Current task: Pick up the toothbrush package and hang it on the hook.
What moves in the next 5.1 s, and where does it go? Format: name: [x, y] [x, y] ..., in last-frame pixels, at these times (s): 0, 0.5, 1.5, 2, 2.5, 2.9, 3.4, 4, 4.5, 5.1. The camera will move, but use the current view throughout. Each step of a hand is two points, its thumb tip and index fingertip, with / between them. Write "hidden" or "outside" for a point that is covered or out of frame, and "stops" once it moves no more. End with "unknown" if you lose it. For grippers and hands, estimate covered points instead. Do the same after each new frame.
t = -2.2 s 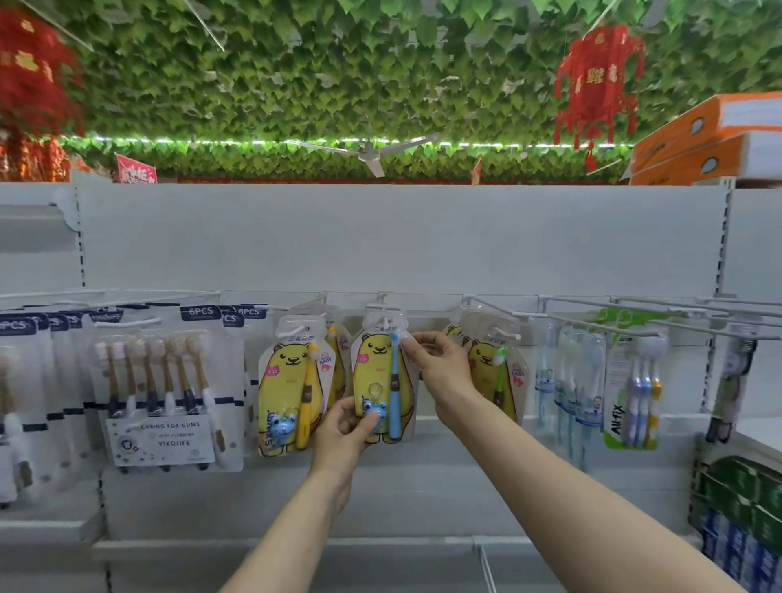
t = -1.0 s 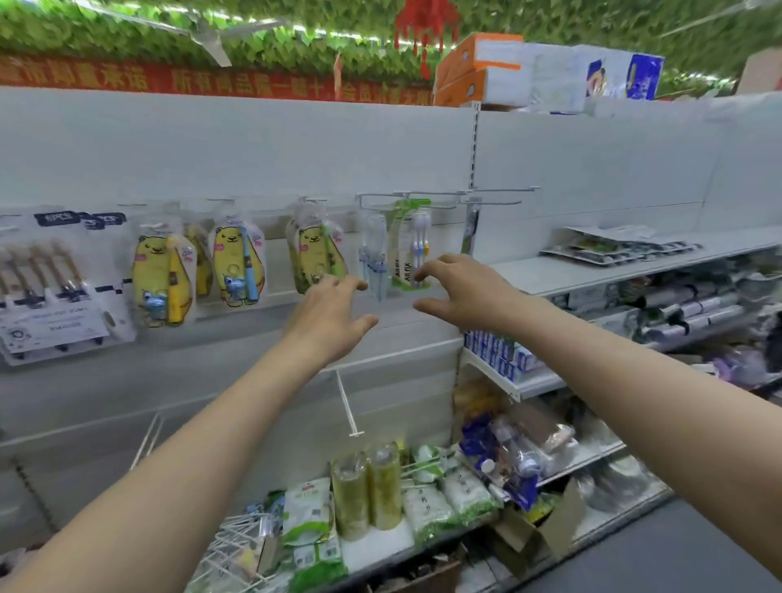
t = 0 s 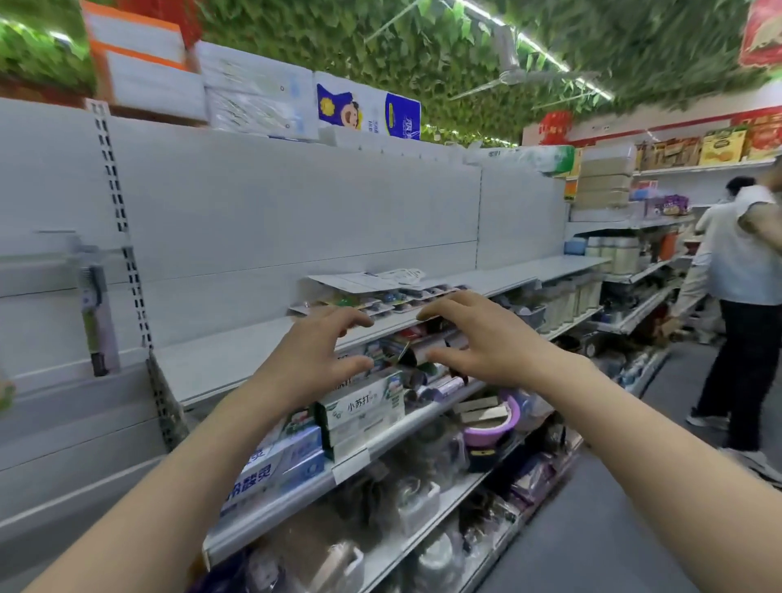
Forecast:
bear package with yellow toothbrush: [403, 275] [403, 275] [403, 275] [402, 277] [426, 257] [454, 248] [445, 252] [428, 252] [448, 242] [452, 274]
white six-pack of toothbrushes: [354, 281] [354, 281] [354, 281] [354, 281] [354, 281] [354, 281] [354, 281] [359, 285] [399, 239] [430, 310]
left hand: [372, 363]/[374, 323] [442, 277]/[438, 260] [425, 278]/[403, 272] [428, 286]/[410, 282] [434, 275]/[407, 265] [447, 252]/[447, 247] [461, 270]/[446, 259] [371, 295]/[364, 277] [411, 240]/[409, 245] [449, 309]/[440, 313]
right hand: [423, 350]/[417, 313] [469, 277]/[464, 259] [445, 272]/[435, 267] [411, 275]/[407, 260] [430, 248]/[432, 244] [458, 240]/[454, 235] [437, 252]/[431, 253] [430, 249]/[425, 248] [450, 240]/[445, 237] [464, 272]/[450, 270]

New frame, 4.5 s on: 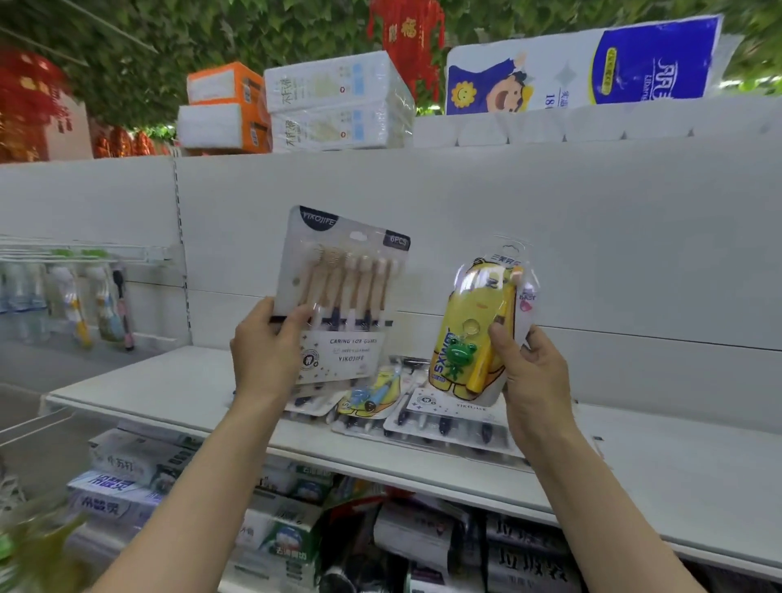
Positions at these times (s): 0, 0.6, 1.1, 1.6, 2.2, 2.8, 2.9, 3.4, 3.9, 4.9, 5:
bear package with yellow toothbrush: [481, 328] [367, 408] outside outside outside outside outside outside outside outside outside
white six-pack of toothbrushes: [342, 297] [195, 453] outside outside outside outside outside outside outside outside outside
left hand: [308, 303]/[306, 310] [96, 477]/[98, 472] outside outside outside outside outside outside outside outside outside
right hand: [494, 325]/[495, 316] [385, 416]/[390, 397] [6, 460]/[19, 448] outside outside outside outside outside outside outside outside

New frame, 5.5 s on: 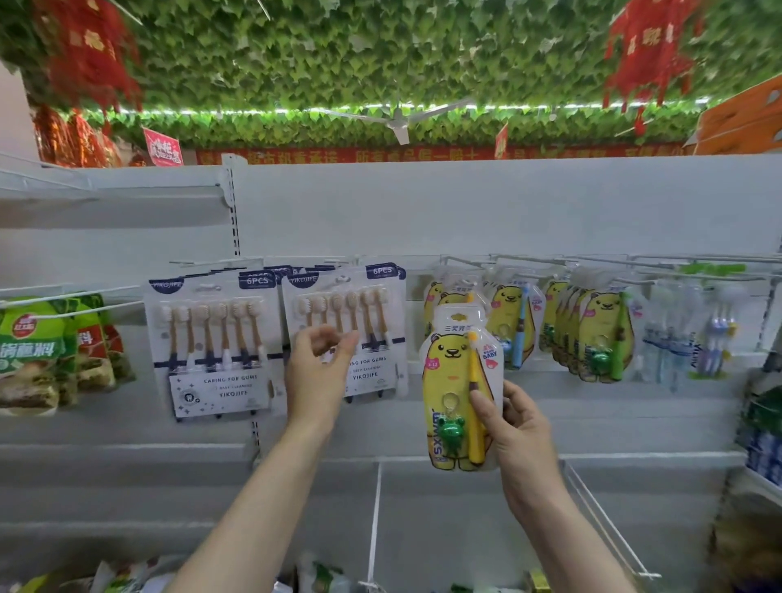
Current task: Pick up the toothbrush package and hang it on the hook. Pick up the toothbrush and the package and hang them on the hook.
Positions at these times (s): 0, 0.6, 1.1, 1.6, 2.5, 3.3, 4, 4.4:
bear package with yellow toothbrush: [461, 389] [466, 399] [491, 360] [476, 347] [454, 326] [453, 318] [453, 318] hidden
left hand: [353, 332]/[337, 328] [460, 347]/[454, 344] [480, 307]/[477, 309] [469, 293]/[465, 299] [449, 289]/[449, 292] [511, 381]/[485, 332] outside outside
right hand: [472, 396]/[476, 380] [482, 412]/[483, 398] [504, 371]/[506, 363] [488, 355]/[488, 349] [460, 333]/[460, 331] [559, 389]/[563, 362] outside outside

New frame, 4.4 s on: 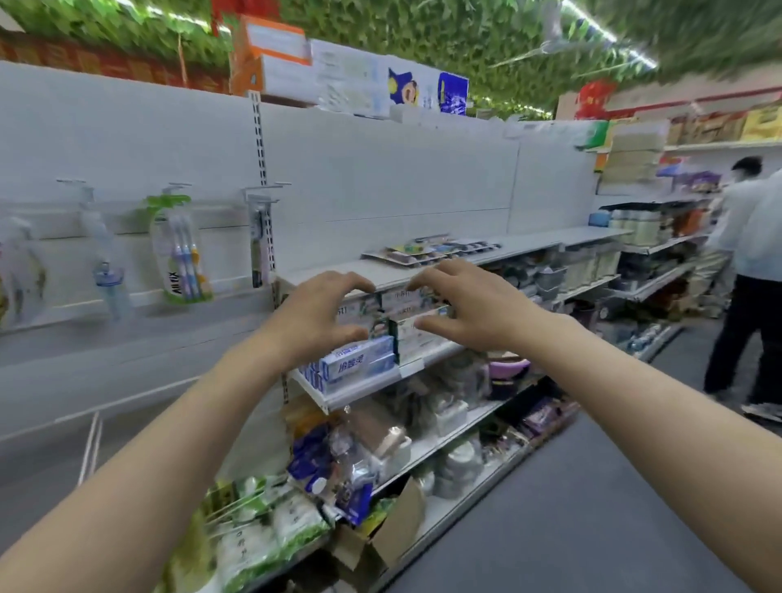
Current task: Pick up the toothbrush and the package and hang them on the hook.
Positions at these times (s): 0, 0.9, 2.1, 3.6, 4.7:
bear package with blue toothbrush: hidden [434, 250] [434, 250] [434, 250] [433, 234]
left hand: [371, 334]/[375, 287] [459, 237]/[458, 220] [454, 242]/[426, 245] [455, 245]/[425, 242] [450, 237]/[431, 220]
right hand: [413, 318]/[408, 283] [477, 231]/[472, 216] [450, 234]/[444, 230] [433, 236]/[433, 240] [431, 237]/[427, 239]

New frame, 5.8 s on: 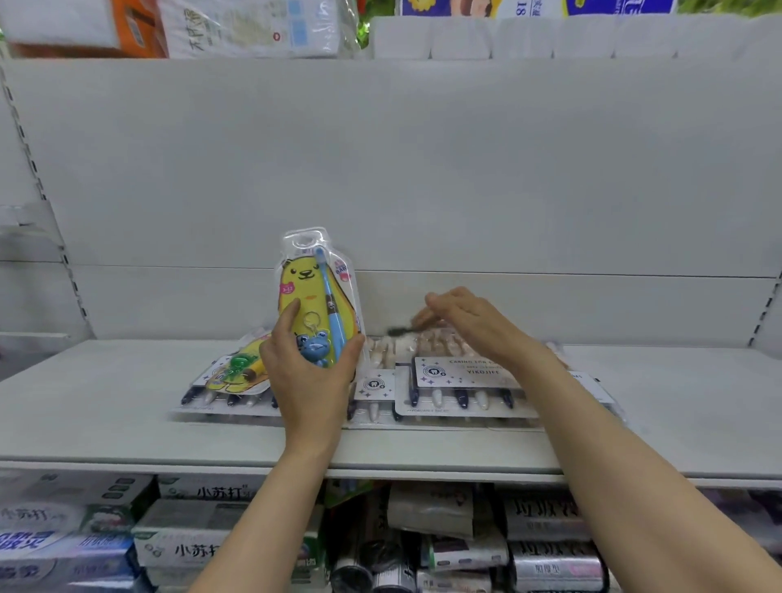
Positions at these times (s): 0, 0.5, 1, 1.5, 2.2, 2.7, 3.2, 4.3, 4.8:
bear package with blue toothbrush: [316, 308] [324, 310] [344, 307] [347, 301] [327, 350] [161, 403] outside outside outside
slim black and green toothbrush pack: [422, 328] [433, 358] [477, 340] [484, 365] [526, 402] [399, 399] outside outside outside
left hand: [360, 335]/[297, 298] [364, 337]/[305, 297] [378, 339]/[299, 294] [381, 334]/[329, 298] [370, 388]/[305, 353] [224, 453]/[149, 421] outside outside outside
right hand: [428, 297]/[415, 330] [402, 358]/[419, 325] [456, 327]/[433, 311] [462, 347]/[458, 316] [493, 324]/[492, 318] [396, 340]/[415, 332] outside/[24, 466] outside outside

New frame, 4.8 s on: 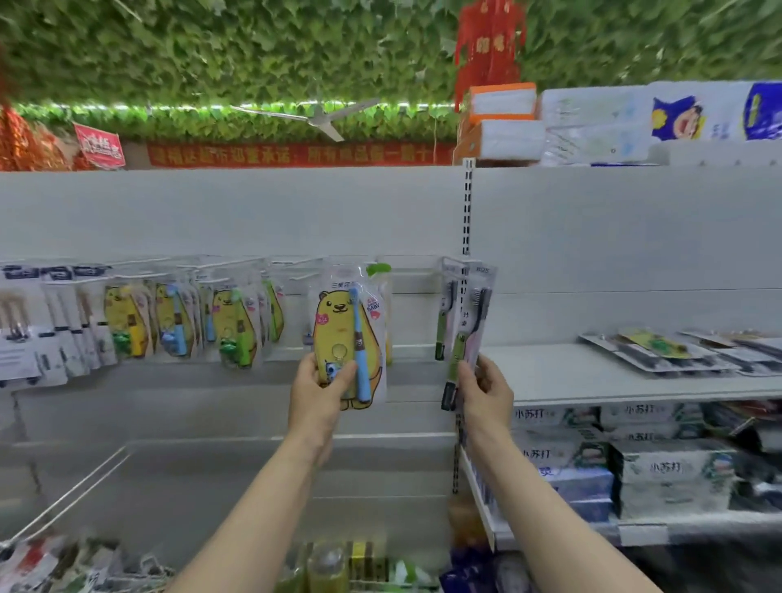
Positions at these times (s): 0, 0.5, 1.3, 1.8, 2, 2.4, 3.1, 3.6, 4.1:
bear package with blue toothbrush: [348, 339] [388, 338] [407, 322] [407, 321] [403, 322] [389, 336] [273, 379] [126, 366] [114, 335]
slim black and green toothbrush pack: [468, 336] [480, 334] [455, 323] [446, 315] stops
left hand: [355, 362]/[342, 350] [394, 359]/[385, 351] [413, 340]/[403, 332] [415, 338]/[403, 330] [409, 339]/[398, 331] [396, 355]/[384, 347] [274, 414]/[270, 393] [129, 401]/[119, 392] [112, 365]/[107, 356]
right hand: [461, 363]/[461, 357] [480, 346]/[486, 336] [455, 341]/[458, 331] [446, 334]/[448, 328] [445, 333]/[445, 328] [440, 316]/[444, 319] [289, 341]/[298, 337] [147, 325]/[153, 324] [132, 300]/[136, 299]

